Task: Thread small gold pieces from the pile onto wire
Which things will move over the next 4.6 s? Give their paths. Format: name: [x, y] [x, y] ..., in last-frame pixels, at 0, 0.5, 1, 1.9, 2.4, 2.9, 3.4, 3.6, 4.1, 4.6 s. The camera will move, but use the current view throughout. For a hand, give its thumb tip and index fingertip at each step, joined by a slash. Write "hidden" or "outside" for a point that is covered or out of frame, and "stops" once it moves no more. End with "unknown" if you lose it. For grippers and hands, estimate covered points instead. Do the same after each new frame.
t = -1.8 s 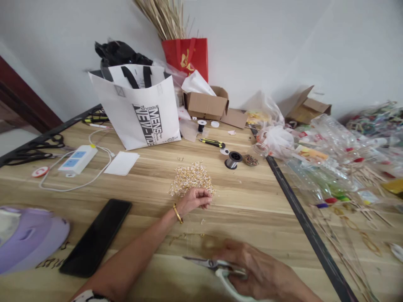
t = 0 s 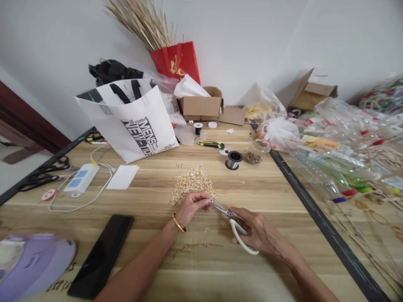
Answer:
white-handled scissors: [232, 217] [231, 218] [230, 217] [231, 219] [231, 218] [232, 219] [227, 262] [221, 267] [220, 272] [222, 271]
left hand: [211, 202]/[212, 201] [215, 206]/[214, 205] [216, 209]/[215, 207] [215, 207]/[214, 207] [215, 207]/[214, 207] [215, 205]/[213, 206] [212, 203]/[210, 198] [212, 203]/[208, 200] [213, 205]/[212, 208] [213, 208]/[213, 209]
right hand: [234, 240]/[227, 214] [231, 237]/[226, 214] [232, 229]/[225, 215] [234, 229]/[226, 219] [235, 229]/[227, 222] [236, 228]/[228, 223] [242, 269]/[233, 270] [231, 271]/[221, 265] [225, 272]/[226, 274] [213, 209]/[215, 210]

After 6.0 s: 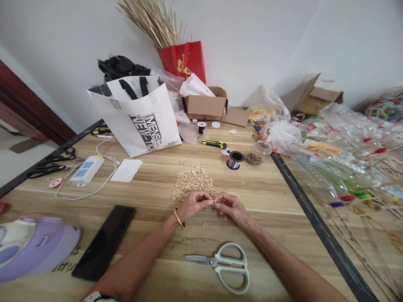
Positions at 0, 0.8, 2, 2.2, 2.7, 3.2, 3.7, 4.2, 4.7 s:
small wire loop with gold beads: [213, 202] [214, 203] [205, 218] stops
left hand: [214, 203]/[213, 205] [212, 204]/[210, 203] [196, 217]/[198, 217] [195, 217]/[197, 218] [196, 215]/[196, 217] [195, 216]/[196, 217] [194, 216]/[194, 217] [193, 216]/[193, 216] [192, 211]/[193, 212]
right hand: [215, 205]/[215, 204] [218, 203]/[219, 206] [217, 219]/[217, 219] [223, 219]/[223, 218] [236, 235]/[217, 218] [240, 238]/[223, 221] [241, 242]/[221, 221] [240, 239]/[218, 221] [232, 220]/[217, 211]

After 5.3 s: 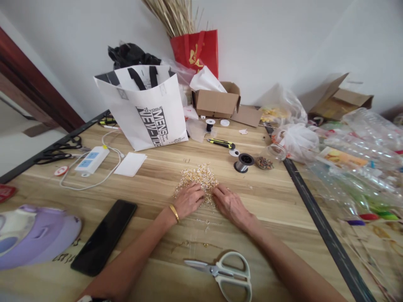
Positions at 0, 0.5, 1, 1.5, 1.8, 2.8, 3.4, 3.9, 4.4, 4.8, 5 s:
left hand: [205, 199]/[203, 200] [200, 195]/[202, 198] [201, 191]/[204, 194] [200, 189]/[202, 191] [205, 194]/[206, 194] [209, 199]/[207, 202] [211, 198]/[216, 195] [214, 204]/[217, 200] [211, 201]/[214, 199] [209, 198]/[212, 197] [209, 198]/[212, 197]
right hand: [216, 197]/[213, 197] [226, 199]/[224, 202] [222, 192]/[220, 193] [213, 189]/[210, 191] [221, 191]/[217, 194] [231, 184]/[228, 186] [231, 189]/[231, 193] [232, 191]/[229, 194] [232, 191]/[229, 193] [228, 186]/[227, 187] [222, 187]/[217, 185]

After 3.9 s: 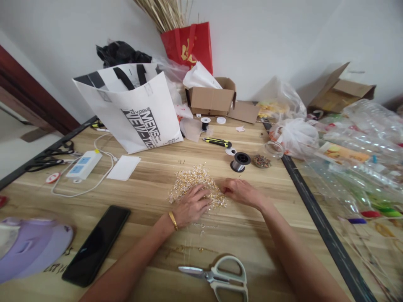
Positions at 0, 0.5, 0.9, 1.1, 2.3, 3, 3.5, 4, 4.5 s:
left hand: [208, 207]/[212, 202] [205, 204]/[209, 201] [203, 201]/[207, 200] [204, 201]/[207, 199] [202, 204]/[210, 205] [203, 201]/[206, 202] [208, 198]/[207, 200] stops
right hand: [228, 192]/[225, 195] [228, 192]/[225, 194] [223, 187]/[222, 189] [217, 189]/[212, 186] [219, 186]/[215, 188] [215, 197]/[213, 201] [217, 196]/[216, 199] stops

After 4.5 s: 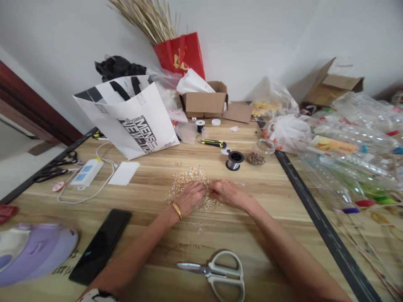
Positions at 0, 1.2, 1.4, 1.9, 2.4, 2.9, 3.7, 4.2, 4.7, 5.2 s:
left hand: [206, 196]/[204, 199] [201, 193]/[201, 194] [201, 194]/[202, 195] [201, 195]/[206, 194] [204, 195]/[205, 196] [204, 192]/[204, 194] [204, 193]/[203, 195] [204, 194]/[205, 196] [201, 189]/[203, 190] [201, 187]/[202, 188]
right hand: [214, 193]/[213, 196] [209, 196]/[210, 199] [209, 196]/[210, 199] [209, 195]/[207, 198] [207, 195]/[206, 197] [205, 192]/[205, 192] [204, 191]/[205, 194] [205, 184]/[207, 187] [203, 194]/[204, 194] [201, 195]/[201, 195]

